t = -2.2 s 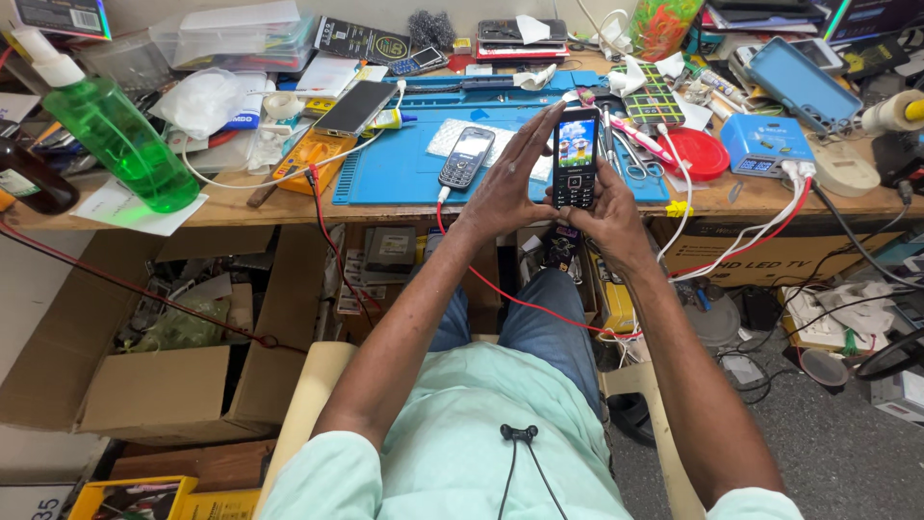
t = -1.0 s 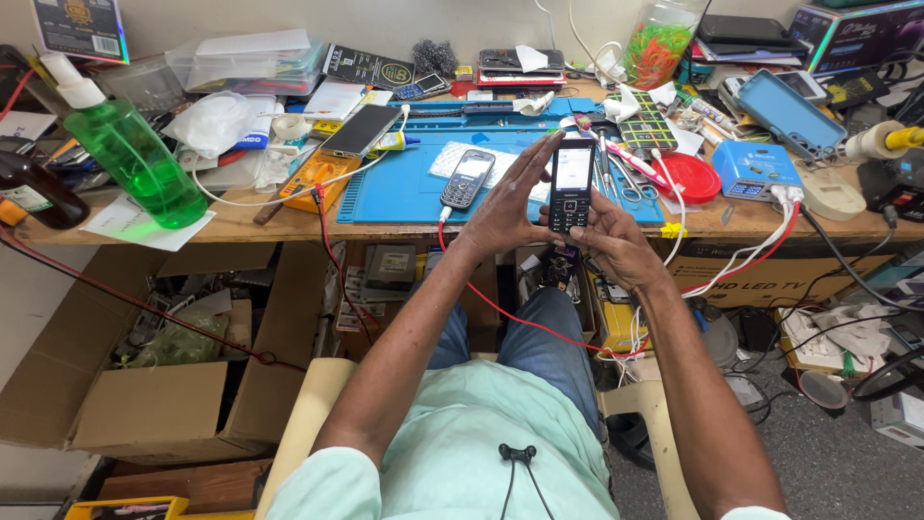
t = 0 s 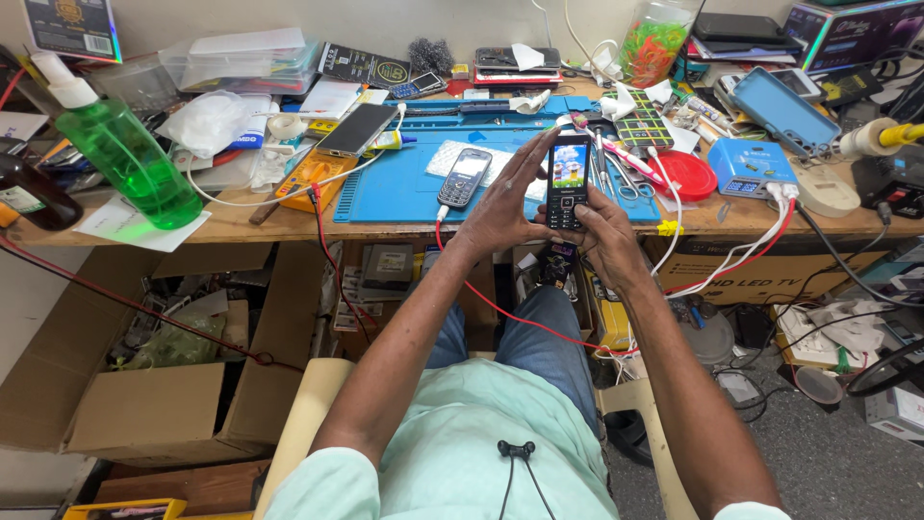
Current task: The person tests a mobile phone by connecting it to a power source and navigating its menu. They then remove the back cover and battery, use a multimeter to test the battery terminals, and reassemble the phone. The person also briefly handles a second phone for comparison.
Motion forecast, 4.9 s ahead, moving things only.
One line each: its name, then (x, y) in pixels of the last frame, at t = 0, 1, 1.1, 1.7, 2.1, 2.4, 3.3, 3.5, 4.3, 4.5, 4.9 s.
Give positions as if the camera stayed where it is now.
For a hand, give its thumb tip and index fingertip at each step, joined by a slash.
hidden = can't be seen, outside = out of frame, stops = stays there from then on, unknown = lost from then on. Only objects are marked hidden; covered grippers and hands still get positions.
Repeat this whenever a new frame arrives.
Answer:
black and red keypad phone: (567, 183) (680, 130) (692, 124) (697, 128) (684, 158) stops
black rounded keypad phone: (465, 178) (483, 198) (489, 196) (508, 191) (525, 186) (536, 182) (502, 189) (489, 188) (434, 116) (454, 146) (455, 174)
red charging cable: (520, 321) (520, 321) (520, 321) (520, 321) (520, 321) (520, 321) (520, 321) (520, 321) (548, 318) (611, 372) hidden
left hand: (563, 243)/(552, 129) (479, 221)/(447, 168) unknown
right hand: (580, 205)/(560, 183) (682, 133)/(723, 113) (691, 154)/(708, 143) (678, 153)/(702, 149) (603, 195)/(627, 156) (626, 218)/(639, 188) (577, 231)/(586, 208) (546, 255)/(547, 241) (549, 299)/(549, 301) (611, 369)/(611, 354) (525, 231)/(521, 212)

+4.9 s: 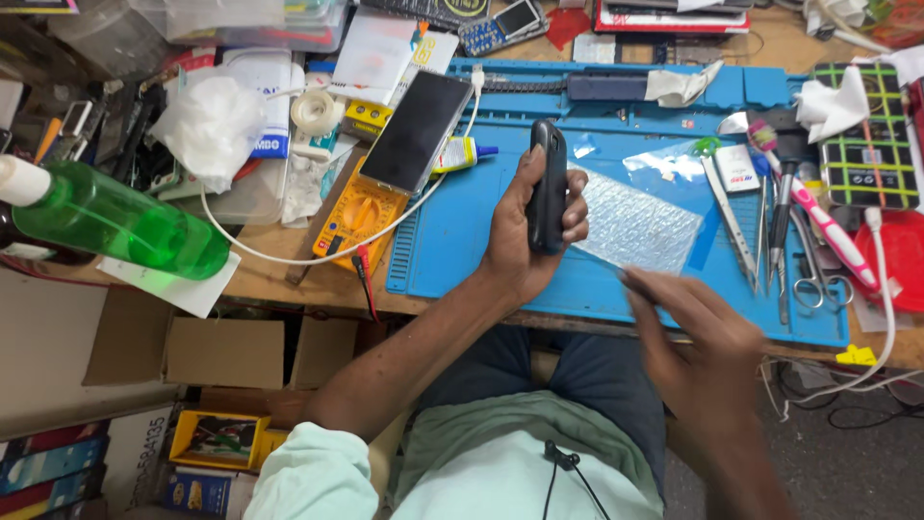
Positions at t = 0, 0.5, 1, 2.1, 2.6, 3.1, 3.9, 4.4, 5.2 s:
black rounded keypad phone: (546, 186) (544, 194) (542, 197) (564, 199) (561, 204) (576, 212) (564, 220) (568, 222) (566, 212)
black phone battery: hidden hidden hidden hidden hidden hidden (571, 243) (571, 244) (686, 264)
left hand: (534, 154)/(554, 157) (525, 160)/(545, 152) (518, 162)/(538, 154) (581, 185)/(559, 134) (591, 191)/(566, 136) (596, 201)/(571, 144) (524, 174)/(564, 145) (533, 178)/(574, 145) (521, 172)/(565, 146)
right hand: (637, 300)/(640, 273) (565, 252)/(566, 224) (569, 249)/(562, 228) (580, 252)/(579, 209) (581, 260)/(576, 211) (593, 264)/(595, 192) (605, 227)/(585, 187) (597, 241)/(558, 179) (767, 286)/(785, 269)

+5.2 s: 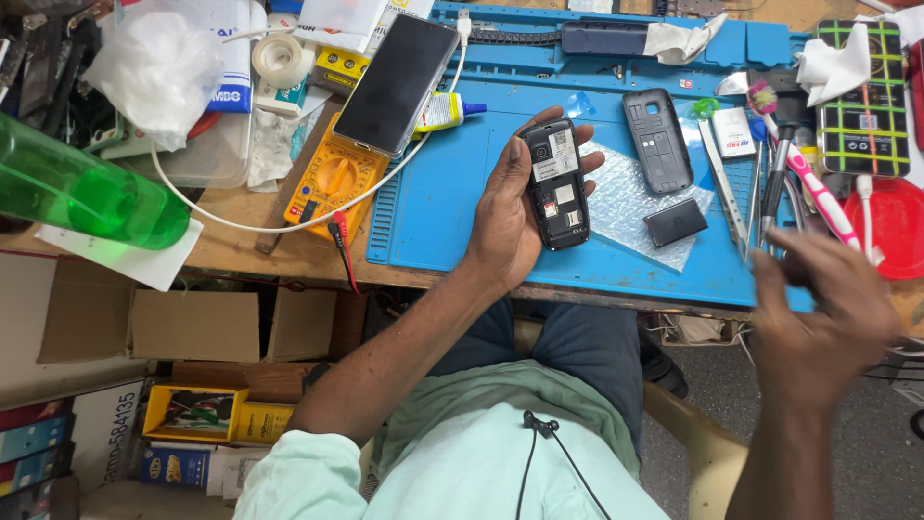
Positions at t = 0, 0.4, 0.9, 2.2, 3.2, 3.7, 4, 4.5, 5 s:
black rounded keypad phone: (557, 183) (565, 197) (571, 206) (571, 206) (571, 206) (578, 222) (595, 243) (583, 242) (585, 245)
red charging cable: hidden hidden (916, 366) (687, 365) (758, 464) (681, 438) (699, 439) (697, 439) (679, 442)
left hand: (511, 139)/(559, 112) (544, 150)/(554, 111) (570, 292)/(561, 205) (598, 391)/(613, 341) (650, 494)/(689, 514) (554, 260)/(628, 236) (587, 287)/(648, 221) (586, 293)/(641, 224) (585, 294)/(641, 224)
right hand: (759, 262)/(779, 245) (781, 449)/(782, 435) (780, 407)/(794, 382) (697, 358)/(682, 354) (888, 480)/(858, 437) (704, 337)/(707, 306) (693, 311)/(709, 284) (649, 279)/(665, 246) (648, 268)/(651, 257)

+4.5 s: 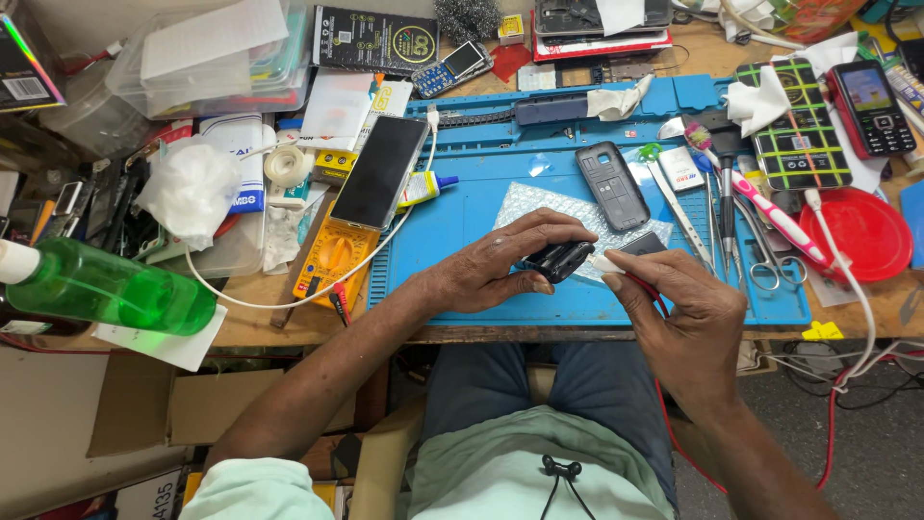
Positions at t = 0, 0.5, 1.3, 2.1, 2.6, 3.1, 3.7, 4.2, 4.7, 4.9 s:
black rounded keypad phone: (553, 259) (557, 261) (559, 294) (552, 282) (537, 276) (500, 220) (520, 227) stops
red charging cable: (664, 412) (656, 421) (813, 419) (661, 414) (667, 414) (656, 276) (592, 162) (496, 156) stops
red multimeter probe with lead: (341, 303) (341, 303) (341, 303) (341, 303) (341, 303) hidden hidden (347, 327) (350, 382) (318, 392)
black multimeter probe with lead: hidden hidden hidden hidden hidden hidden hidden hidden (393, 386) (346, 386)
left hand: (555, 299)/(590, 233) (558, 301)/(589, 234) (573, 324)/(597, 261) (560, 318)/(584, 255) (561, 322)/(586, 261) (523, 256)/(514, 201) (480, 213)/(469, 149) (376, 373)/(360, 356) (418, 381)/(437, 379) (352, 403)/(388, 401)
right hand: (608, 280)/(612, 249) (609, 271)/(611, 262) (602, 295)/(603, 279) (615, 301)/(616, 281) (612, 307)/(611, 290) (637, 335)/(646, 265) (629, 233)/(626, 198) (526, 302)/(528, 243) (491, 408)/(473, 364) (475, 433)/(456, 399)

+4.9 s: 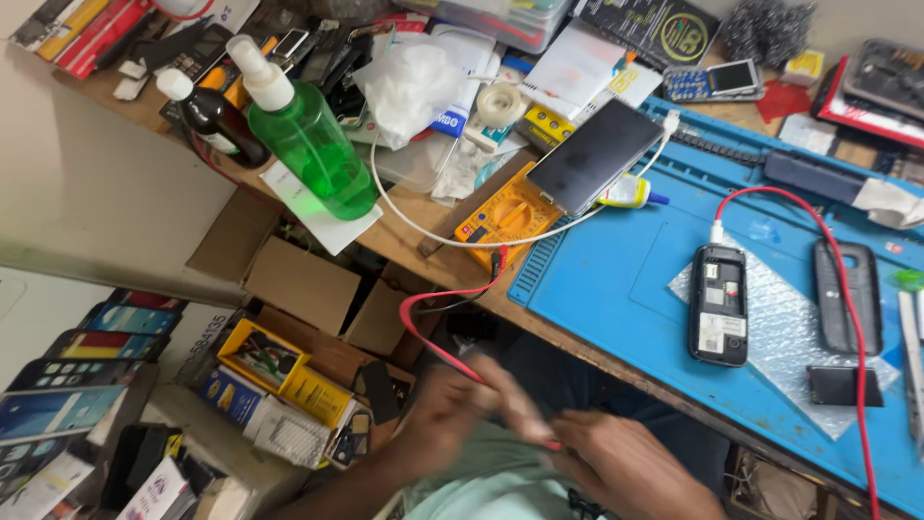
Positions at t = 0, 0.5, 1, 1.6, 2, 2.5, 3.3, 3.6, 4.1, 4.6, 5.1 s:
black touchscreen smartphone: (595, 156) (625, 111) (678, 142) stops
red multimeter probe with lead: (455, 364) (466, 369) (464, 269) (465, 362) (439, 311) (541, 425) (627, 359) (670, 280) (710, 247) (712, 255) (717, 260)
black multimeter probe with lead: (459, 361) (471, 373) (472, 270) (470, 361) (509, 388) (565, 427) (870, 474) (830, 367) (825, 331) (804, 302) (803, 308)
orange digital multimeter: (510, 221) (510, 221) (525, 218) (539, 226) (542, 233) stops
left hand: (482, 393)/(509, 406) (478, 395)/(495, 408) (487, 288)/(495, 291) (504, 378)/(517, 379) (455, 358)/(477, 353) (364, 330)/(412, 295) (665, 357)/(685, 342) (691, 290)/(699, 283) (720, 273)/(720, 269) stops
right hand: (554, 472)/(544, 426) (583, 197)/(565, 166) (551, 228)/(563, 227) (550, 240)/(560, 227) (545, 396)/(539, 337) outside (863, 513)/(878, 511) (814, 378)/(825, 370) (803, 322)/(805, 309) (760, 291)/(766, 286) (756, 297)/(761, 290)

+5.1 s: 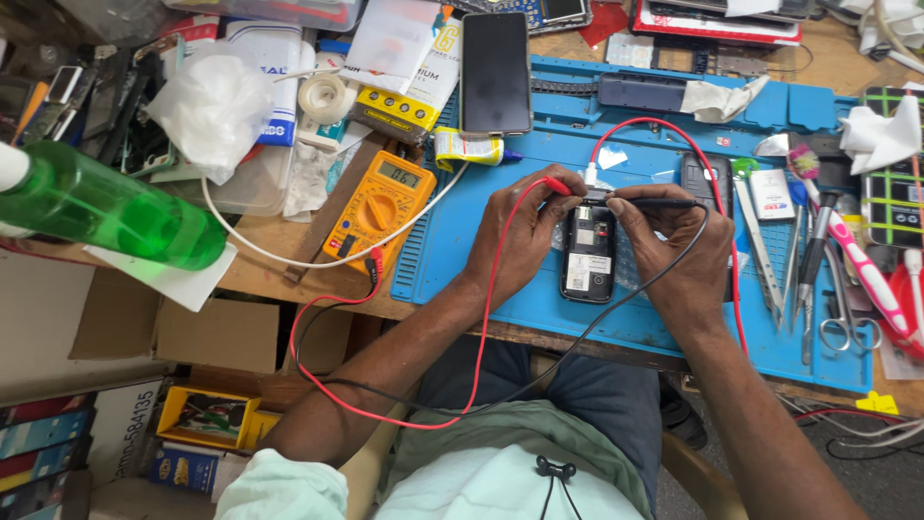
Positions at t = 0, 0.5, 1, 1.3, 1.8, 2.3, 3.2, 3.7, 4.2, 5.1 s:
black rounded keypad phone: (589, 248) (589, 248) (589, 248) (589, 248) (589, 248) (589, 248) (589, 248) (589, 248) (589, 248) (603, 234)
white phone battery: (771, 194) (771, 194) (771, 194) (771, 194) (771, 194) (771, 194) (771, 194) (773, 177) (840, 232) (610, 236)
red multimeter probe with lead: (557, 186) (570, 184) (552, 185) (546, 185) (567, 184) (537, 176) (480, 261) (494, 266) (498, 251) (498, 251)
black multimeter probe with lead: (657, 204) (661, 203) (653, 202) (647, 199) (661, 201) (691, 201) (734, 307) (796, 147) (913, 332) (653, 257)
left hand: (577, 199)/(580, 191) (582, 200)/(585, 189) (572, 196)/(574, 189) (571, 198)/(574, 186) (579, 197)/(582, 188) (566, 191)/(573, 179) (515, 265)/(520, 254) (475, 255)/(496, 239) (396, 360)/(393, 336) (576, 292)/(602, 260)
right hand: (616, 206)/(620, 197) (625, 207)/(632, 200) (614, 201)/(616, 199) (609, 204)/(613, 194) (618, 198)/(623, 195) (651, 185)/(656, 180) (702, 314)/(729, 286) (777, 198)/(782, 152) (858, 226)/(905, 219) (636, 262)/(632, 259)

